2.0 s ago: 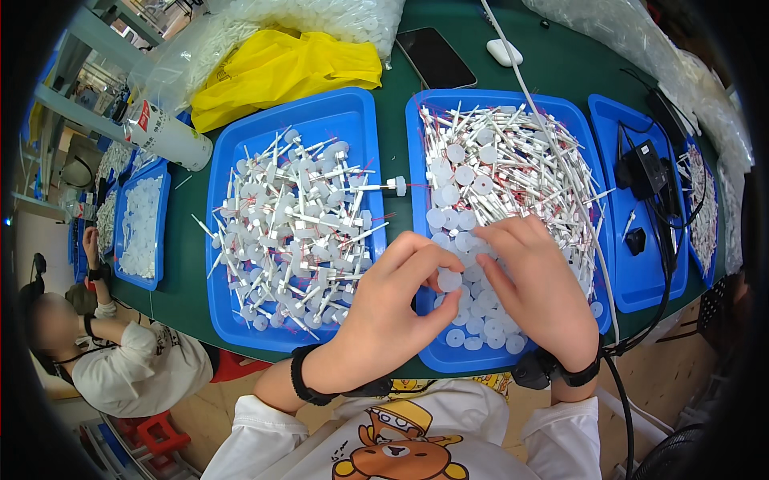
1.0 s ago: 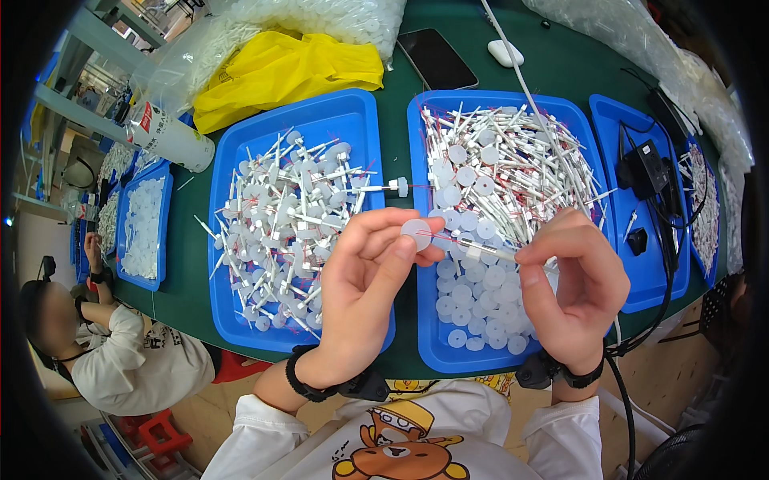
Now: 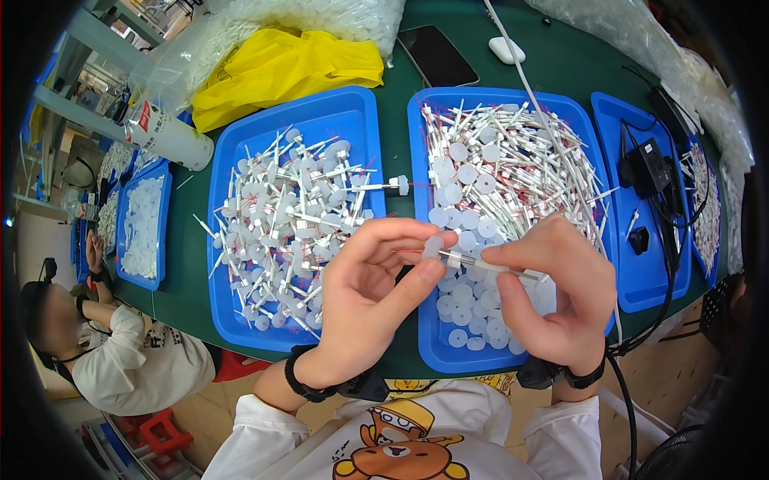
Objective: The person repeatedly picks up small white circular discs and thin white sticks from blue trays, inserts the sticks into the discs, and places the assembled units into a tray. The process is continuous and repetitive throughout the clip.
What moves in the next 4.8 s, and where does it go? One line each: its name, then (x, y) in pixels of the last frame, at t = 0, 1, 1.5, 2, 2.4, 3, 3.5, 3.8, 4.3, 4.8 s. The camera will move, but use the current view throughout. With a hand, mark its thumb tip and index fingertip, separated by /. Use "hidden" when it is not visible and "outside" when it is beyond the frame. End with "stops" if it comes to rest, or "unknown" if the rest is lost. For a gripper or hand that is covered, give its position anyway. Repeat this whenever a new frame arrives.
small white plastic disc: (434, 247) (458, 294) (407, 244) hidden hidden hidden hidden hidden hidden hidden
thin white stick with red wires: (487, 265) (488, 298) (439, 236) hidden hidden hidden hidden hidden hidden hidden
small white plastic disc: hidden hidden hidden hidden hidden (463, 278) (462, 266) (462, 258) (458, 255) (455, 253)
left hand: (435, 274)/(429, 228) (459, 324)/(461, 271) (422, 269)/(400, 226) (447, 294)/(464, 270) (456, 306)/(465, 283) (463, 300)/(474, 267) (467, 285)/(472, 252) (468, 279)/(471, 247) (465, 274)/(465, 242) (459, 272)/(459, 238)
right hand: (499, 282)/(491, 257) (485, 304)/(491, 288) (496, 250)/(494, 219) (528, 222)/(524, 195) (495, 254)/(495, 226) (481, 262)/(487, 218) (480, 249)/(487, 213) (481, 245)/(480, 204) (481, 240)/(484, 211) (493, 228)/(493, 215)

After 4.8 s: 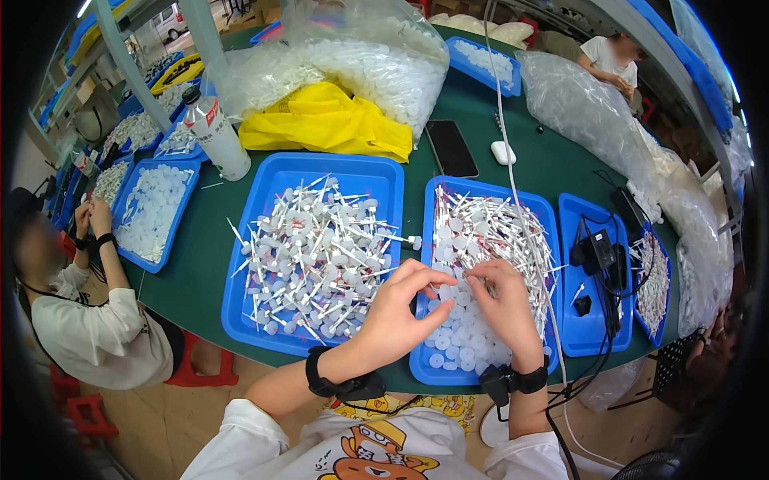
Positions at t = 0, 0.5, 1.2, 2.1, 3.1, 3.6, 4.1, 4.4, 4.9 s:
small white plastic disc: (447, 293) (437, 276) (446, 286) (450, 296) (452, 310) (365, 302) hidden hidden hidden
thin white stick with red wires: hidden (503, 260) (503, 272) (475, 298) (475, 312) (377, 303) (371, 318) stops
left hand: (448, 306)/(452, 283) (443, 291)/(440, 257) (446, 303)/(448, 271) (450, 314)/(452, 280) (451, 325)/(454, 296) (368, 317)/(366, 285) (425, 358)/(446, 334) (429, 355)/(448, 336) (444, 368)/(449, 351)
right hand: (471, 283)/(472, 275) (495, 268)/(499, 255) (511, 273)/(513, 260) (474, 304)/(479, 287) (468, 307)/(466, 303) (513, 306)/(525, 281) (508, 338)/(515, 313) (513, 323)/(511, 296) (524, 305)/(537, 294)

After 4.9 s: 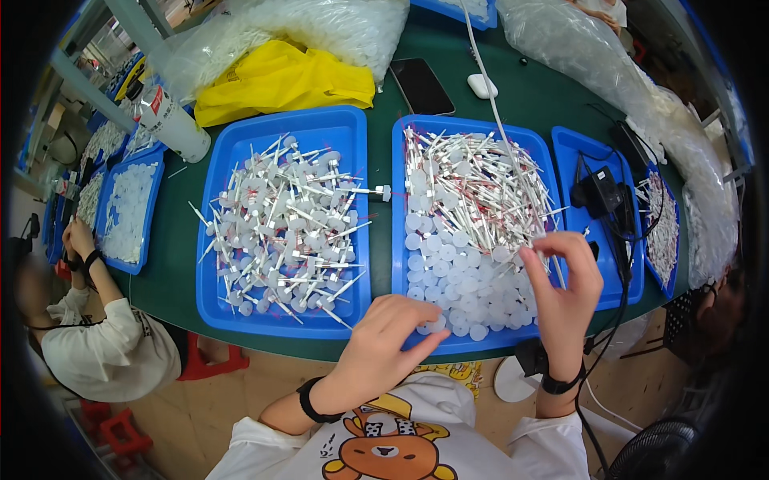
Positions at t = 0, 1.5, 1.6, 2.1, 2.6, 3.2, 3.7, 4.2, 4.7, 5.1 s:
small white plastic disc: (435, 322) (419, 345) (419, 347) (424, 345) (436, 360) (421, 355) hidden hidden hidden hidden
thin white stick with red wires: (529, 246) (481, 356) (482, 354) (477, 354) (458, 353) (438, 360) hidden hidden hidden hidden
small white plastic disc: hidden hidden hidden hidden hidden hidden hidden hidden (424, 336) (413, 352)
thin white stick with red wires: hidden hidden hidden hidden hidden hidden hidden (505, 265) (544, 278) (537, 363)
left hand: (433, 336)/(436, 317) (416, 364)/(429, 325) (416, 365)/(431, 327) (423, 364)/(433, 329) (431, 375)/(440, 347) (416, 372)/(424, 349) (348, 326)/(359, 300) (419, 332)/(426, 319) (421, 341)/(425, 329) (422, 361)/(421, 343)
right hand: (520, 259)/(535, 245) (464, 369)/(452, 354) (465, 370)/(454, 354) (467, 371)/(454, 354) (449, 361)/(457, 347) (428, 372)/(426, 362) (525, 303)/(526, 286) (516, 270)/(512, 258) (537, 285)/(542, 271) (533, 366)/(548, 350)

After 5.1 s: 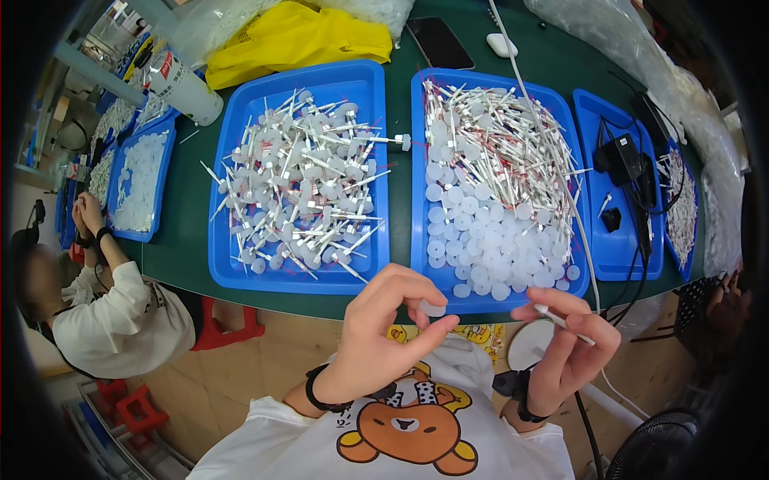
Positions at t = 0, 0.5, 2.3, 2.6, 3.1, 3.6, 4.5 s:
small white plastic disc: (433, 308) (453, 305) (454, 318) (447, 338) (443, 321) hidden hidden
thin white stick with red wires: (562, 324) (565, 352) (500, 336) (469, 336) (463, 329) hidden hidden
left hand: (441, 319)/(440, 298) (445, 314)/(453, 287) (446, 333)/(457, 298) (444, 351)/(449, 326) (441, 334)/(444, 307) (376, 276)/(382, 253) (438, 272)/(448, 246)
right hand: (558, 328)/(574, 310) (524, 348)/(551, 333) (454, 339)/(475, 324) (458, 343)/(477, 327) (454, 327)/(453, 322) (540, 256)/(543, 241) (526, 212)/(531, 194)

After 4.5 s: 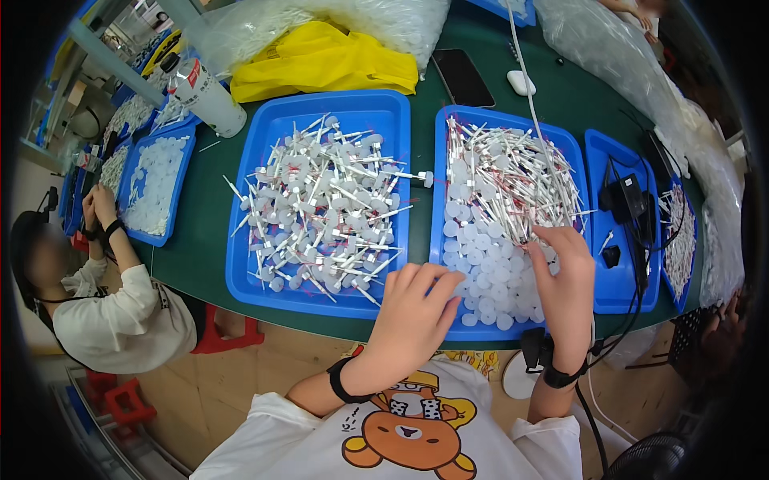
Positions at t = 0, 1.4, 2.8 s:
thin white stick with red wires: hidden (503, 331) (493, 343)
left hand: (450, 302)/(461, 278) (426, 324)/(452, 311) (440, 327)/(451, 311)
right hand: (534, 250)/(540, 234) (511, 340)/(523, 329) (501, 363)/(507, 347)

